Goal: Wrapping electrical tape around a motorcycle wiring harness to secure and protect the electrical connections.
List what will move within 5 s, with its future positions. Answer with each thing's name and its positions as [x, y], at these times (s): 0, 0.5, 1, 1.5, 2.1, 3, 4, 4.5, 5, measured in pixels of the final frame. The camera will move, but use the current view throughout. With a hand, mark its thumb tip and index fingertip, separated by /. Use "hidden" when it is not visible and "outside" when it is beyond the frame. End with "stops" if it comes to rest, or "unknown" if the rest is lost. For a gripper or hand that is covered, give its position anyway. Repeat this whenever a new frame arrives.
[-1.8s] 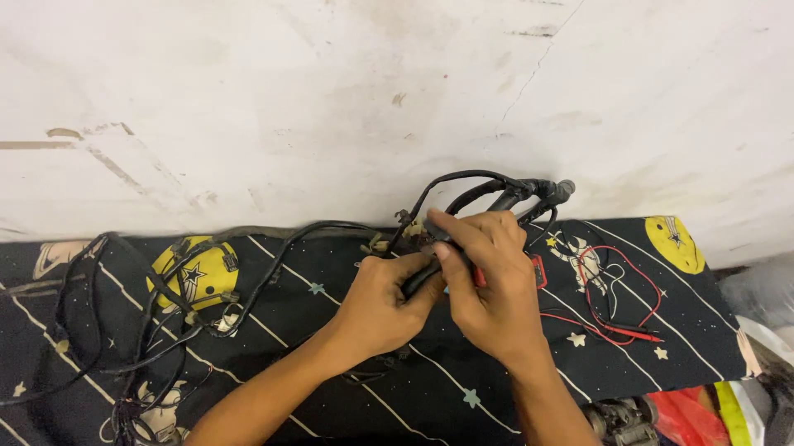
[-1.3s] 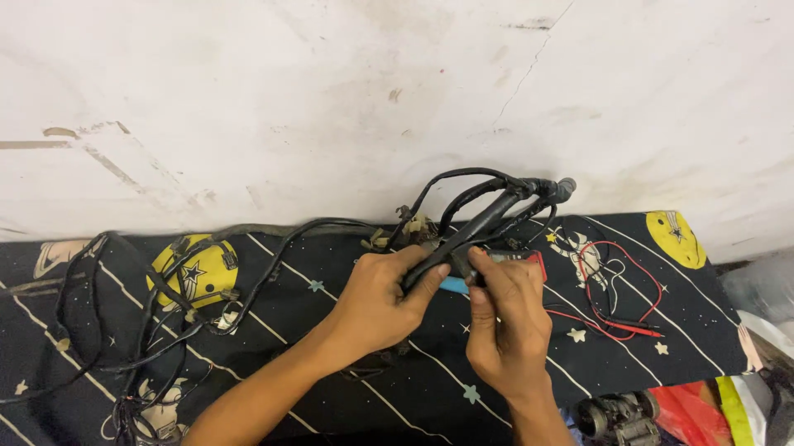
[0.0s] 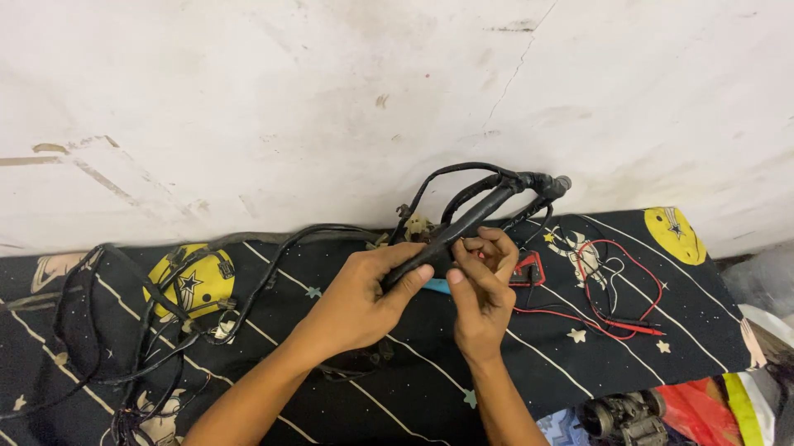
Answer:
black motorcycle wiring harness: [437, 245] [433, 247] [433, 253] [441, 255] [454, 257] [441, 257] [450, 249] [453, 250] [443, 255]
black electrical tape roll: [448, 259] [415, 234] [418, 228] [423, 233] [462, 204] [463, 210] [480, 266] [473, 253] [452, 234]
left hand: [430, 262]/[447, 248] [429, 269]/[444, 260] [433, 279]/[424, 228] [429, 284]/[433, 253] [451, 300]/[458, 239] [439, 287]/[447, 244] [434, 279]/[446, 244] [436, 284]/[453, 244] [438, 284]/[448, 250]
right hand: [452, 268]/[455, 245] [447, 275]/[447, 249] [456, 274]/[472, 229] [435, 269]/[461, 203] [479, 207]/[477, 174] [482, 228]/[492, 174] [488, 276]/[483, 248] [481, 260]/[478, 248] [482, 256]/[473, 242]

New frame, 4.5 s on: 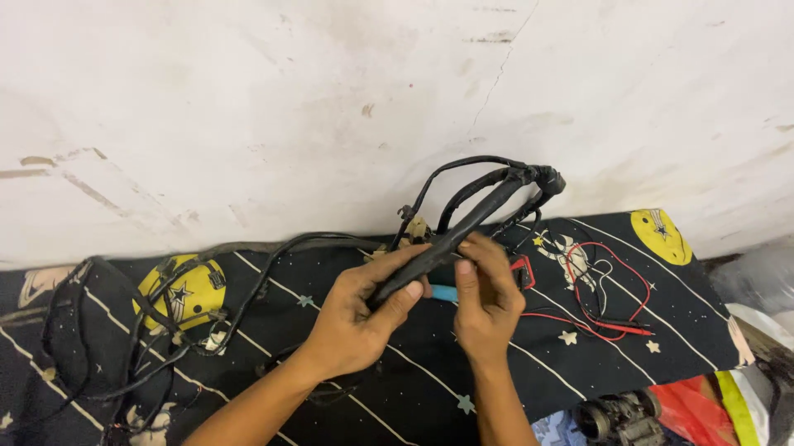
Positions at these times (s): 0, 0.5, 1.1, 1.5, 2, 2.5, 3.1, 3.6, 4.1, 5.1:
black motorcycle wiring harness: [434, 253] [425, 259] [435, 262] [434, 257] [416, 273] [415, 266] [427, 258] [429, 259] [431, 253] [427, 252]
black electrical tape roll: [457, 255] [435, 238] [424, 236] [420, 229] [424, 229] [430, 241] [455, 265] [459, 277] [446, 270] [420, 233]
left hand: [418, 287]/[435, 248] [421, 287]/[431, 254] [428, 289]/[433, 254] [424, 287]/[428, 249] [429, 283]/[433, 257] [418, 277]/[428, 258] [419, 277]/[424, 251] [419, 277]/[427, 253] [421, 270]/[431, 251] [423, 277]/[426, 255]
right hand: [464, 262]/[461, 250] [464, 258]/[455, 245] [447, 263]/[458, 243] [445, 263]/[486, 237] [420, 241]/[419, 203] [421, 264]/[429, 221] [452, 294]/[466, 256] [465, 286]/[475, 282] [446, 256]/[442, 277] [441, 251]/[434, 230]

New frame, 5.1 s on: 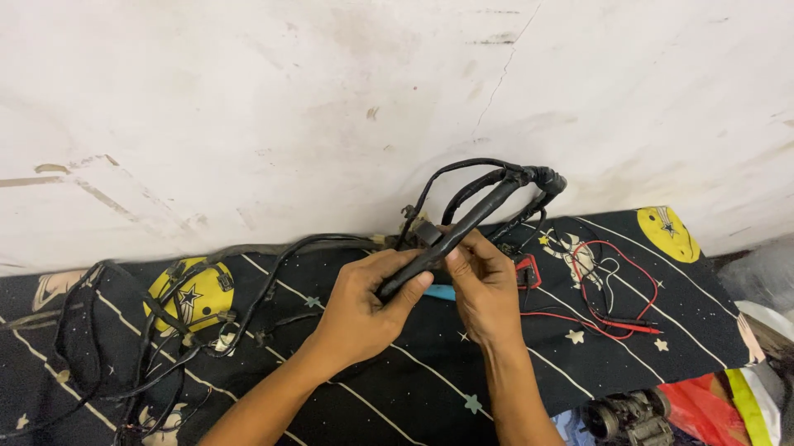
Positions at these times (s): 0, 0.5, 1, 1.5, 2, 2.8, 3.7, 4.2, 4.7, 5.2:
black motorcycle wiring harness: [434, 253] [438, 249] [429, 249] [414, 269] [417, 265] [437, 254] [443, 260] [445, 261] [446, 261] [437, 260]
black electrical tape roll: [427, 234] [430, 224] [422, 223] [435, 229] [431, 225] [474, 266] [473, 281] [458, 279] [438, 241] [429, 236]
left hand: [430, 277]/[434, 255] [431, 270]/[437, 248] [423, 272]/[426, 233] [425, 284]/[410, 262] [418, 280]/[432, 245] [423, 278]/[429, 248] [429, 283]/[434, 255] [430, 276]/[437, 251] [431, 277]/[442, 258] [422, 286]/[433, 251]
right hand: [448, 251]/[441, 231] [453, 245]/[457, 227] [469, 240]/[471, 230] [420, 224]/[417, 191] [427, 225]/[417, 205] [472, 276]/[500, 234] [483, 299]/[489, 268] [458, 260]/[456, 286] [448, 249]/[450, 261] [462, 253]/[506, 231]

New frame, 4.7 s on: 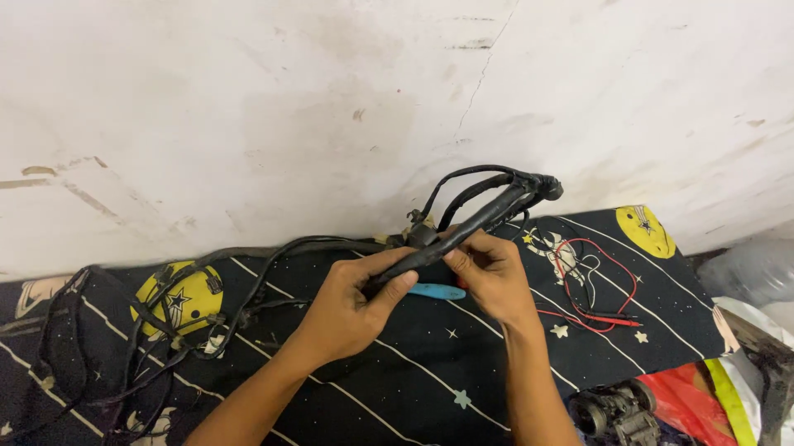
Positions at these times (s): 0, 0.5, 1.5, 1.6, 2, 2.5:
black motorcycle wiring harness: [431, 253] [422, 252] [417, 252] [414, 253] [391, 246] [385, 245]
black electrical tape roll: [423, 235] [415, 230] [415, 225] [412, 223] [405, 209] [407, 209]
left hand: [417, 267]/[427, 249] [408, 277]/[419, 244] [409, 275]/[415, 245] [409, 276]/[414, 244] [381, 271]/[375, 236] [376, 265]/[364, 236]
right hand: [433, 243]/[435, 254] [446, 247]/[487, 224] [413, 210]/[410, 175] [415, 204]/[414, 169] [422, 194]/[438, 155] [422, 188]/[442, 152]

